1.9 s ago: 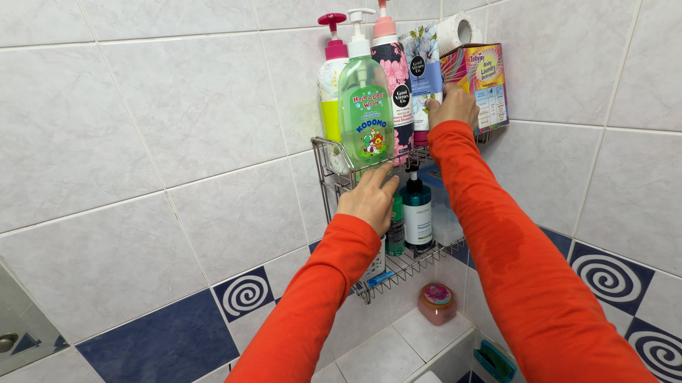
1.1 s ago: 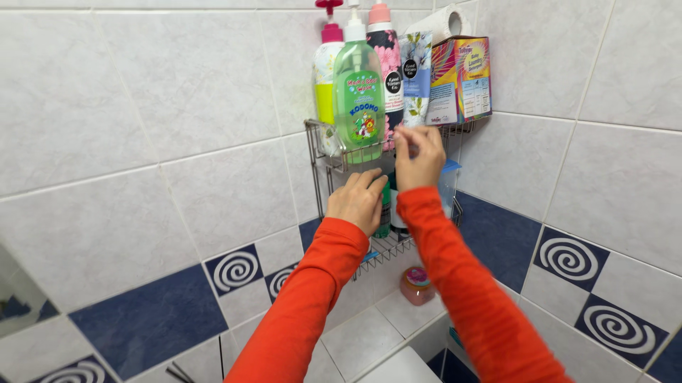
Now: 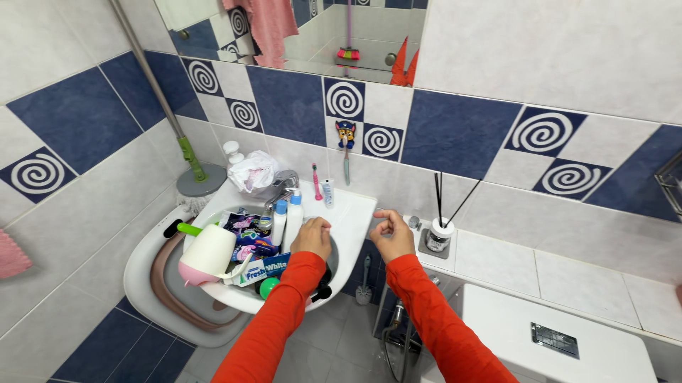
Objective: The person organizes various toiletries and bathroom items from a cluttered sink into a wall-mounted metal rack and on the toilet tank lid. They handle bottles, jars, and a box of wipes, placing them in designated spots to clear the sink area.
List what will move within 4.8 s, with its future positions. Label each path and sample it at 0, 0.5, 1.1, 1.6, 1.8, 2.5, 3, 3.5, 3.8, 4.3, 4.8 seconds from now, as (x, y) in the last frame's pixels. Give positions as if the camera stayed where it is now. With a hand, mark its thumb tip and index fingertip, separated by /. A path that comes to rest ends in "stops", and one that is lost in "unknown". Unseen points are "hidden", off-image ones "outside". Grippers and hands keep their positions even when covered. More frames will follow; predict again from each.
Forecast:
large white Cetaphil pump bottle: (293, 221) (291, 213) (290, 206) (288, 210) (287, 208) (307, 183) (369, 179) (489, 167) (567, 198) (575, 232) (567, 235)
small white Cetaphil bottle with blue cap: (278, 223) (276, 214) (274, 206) (273, 210) (275, 207) hidden hidden (294, 231) (294, 231) (294, 231) hidden
left hand: (328, 231)/(328, 229) (294, 209)/(297, 195) (286, 222)/(282, 210) (289, 229)/(281, 214) (287, 225)/(277, 209) (299, 190)/(272, 163) (364, 176)/(362, 158) (481, 160)/(464, 152) (560, 196)/(537, 179) (563, 246)/(545, 222) (554, 248)/(535, 227)
right hand: (376, 233)/(377, 220) (344, 232)/(338, 217) (294, 197)/(303, 186) (285, 196)/(295, 189) (288, 193)/(296, 183) (309, 162)/(313, 145) (383, 137)/(374, 123) (522, 133)/(512, 117) (586, 191)/(584, 158) (584, 243)/(600, 217) (573, 246)/(589, 224)

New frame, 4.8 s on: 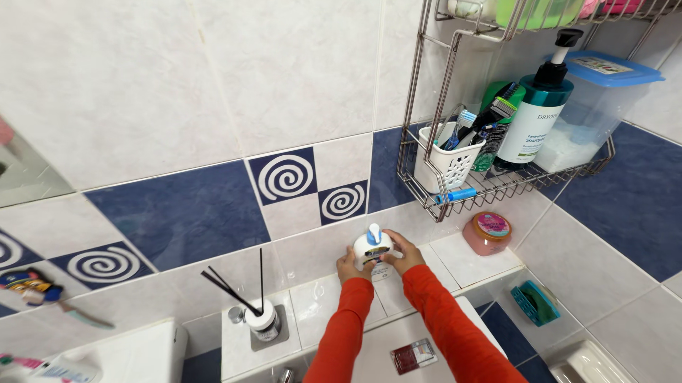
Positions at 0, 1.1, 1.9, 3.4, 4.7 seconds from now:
large white Cetaphil pump bottle: (373, 251) (387, 247) (385, 251) (384, 245) (384, 245)
left hand: (373, 263)/(350, 249) (383, 257)/(363, 251) (357, 272)/(350, 264) (338, 296)/(339, 285) outside
right hand: (382, 259)/(383, 231) (392, 256)/(398, 227) (391, 259)/(409, 227) (348, 282)/(377, 252) outside

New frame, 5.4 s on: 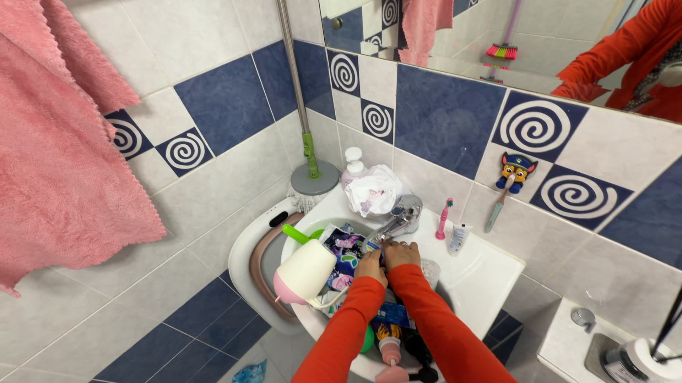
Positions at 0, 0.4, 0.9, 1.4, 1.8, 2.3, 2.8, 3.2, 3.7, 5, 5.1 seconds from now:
small white Cetaphil bottle with blue cap: (409, 262) (418, 259) (600, 329) outside outside outside outside outside outside outside outside
left hand: (381, 270)/(379, 250) (405, 272)/(403, 244) (619, 377)/(577, 295) outside outside outside outside outside outside outside outside
right hand: (388, 262)/(389, 250) (433, 252)/(429, 233) (640, 312)/(640, 287) outside outside outside outside outside outside outside outside

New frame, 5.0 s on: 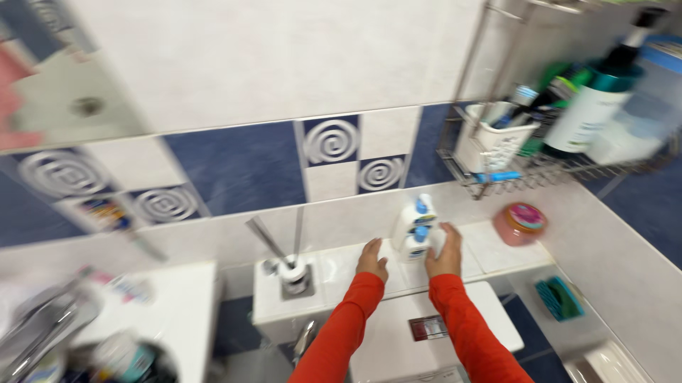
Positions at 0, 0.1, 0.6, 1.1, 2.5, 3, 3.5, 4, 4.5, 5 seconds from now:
dark green pump bottle: outside outside outside outside (138, 382) (110, 376) (126, 344) (235, 299) (343, 263) (371, 235)
left hand: (381, 259)/(380, 240) (365, 253)/(371, 237) (152, 307)/(155, 281) outside outside outside outside/(83, 367) (239, 373)/(202, 310) (349, 302)/(318, 248) (384, 260)/(356, 224)
right hand: (431, 249)/(440, 223) (426, 241)/(430, 212) (247, 268)/(229, 241) outside/(61, 371) outside outside outside/(18, 358) (159, 329)/(172, 286) (324, 268)/(317, 240) (375, 231)/(386, 212)

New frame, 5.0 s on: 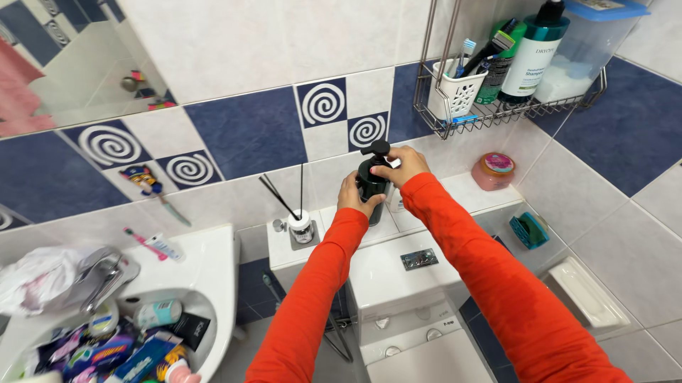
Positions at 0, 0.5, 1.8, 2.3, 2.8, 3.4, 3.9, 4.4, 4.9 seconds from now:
purple and yellow bottle with pink pump: (175, 367) (175, 367) (175, 367) (175, 367) (175, 367) (175, 367) (172, 366) (166, 344) (117, 296)
left hand: (384, 197)/(359, 171) (381, 194)/(361, 173) (385, 193)/(363, 177) (363, 201)/(359, 186) (229, 252)/(229, 240) outside outside (158, 369)/(155, 358) (155, 331)/(79, 321)
right hand: (375, 172)/(383, 157) (386, 202)/(385, 196) (381, 212)/(385, 198) (371, 210)/(374, 202) (244, 239)/(241, 216) (118, 341)/(118, 336) outside (163, 345)/(148, 343) (51, 283)/(12, 269)

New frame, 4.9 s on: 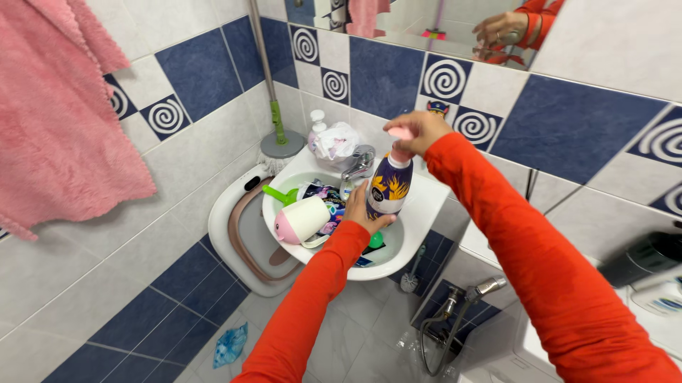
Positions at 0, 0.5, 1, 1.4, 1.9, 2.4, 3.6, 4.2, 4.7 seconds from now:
purple and yellow bottle with pink pump: (389, 183) (485, 186) (644, 236) outside outside (630, 244) (623, 243) (612, 246) (607, 247)
left hand: (392, 220)/(365, 181) (495, 208)/(463, 164) (665, 264)/(622, 204) outside (671, 275)/(637, 215) (606, 270)/(596, 233) (607, 270)/(593, 230) (613, 269)/(592, 232) (614, 270)/(588, 232)
right hand: (397, 149)/(387, 129) (514, 119)/(541, 74) outside outside outside (661, 227)/(677, 217) (667, 208)/(667, 194) outside outside

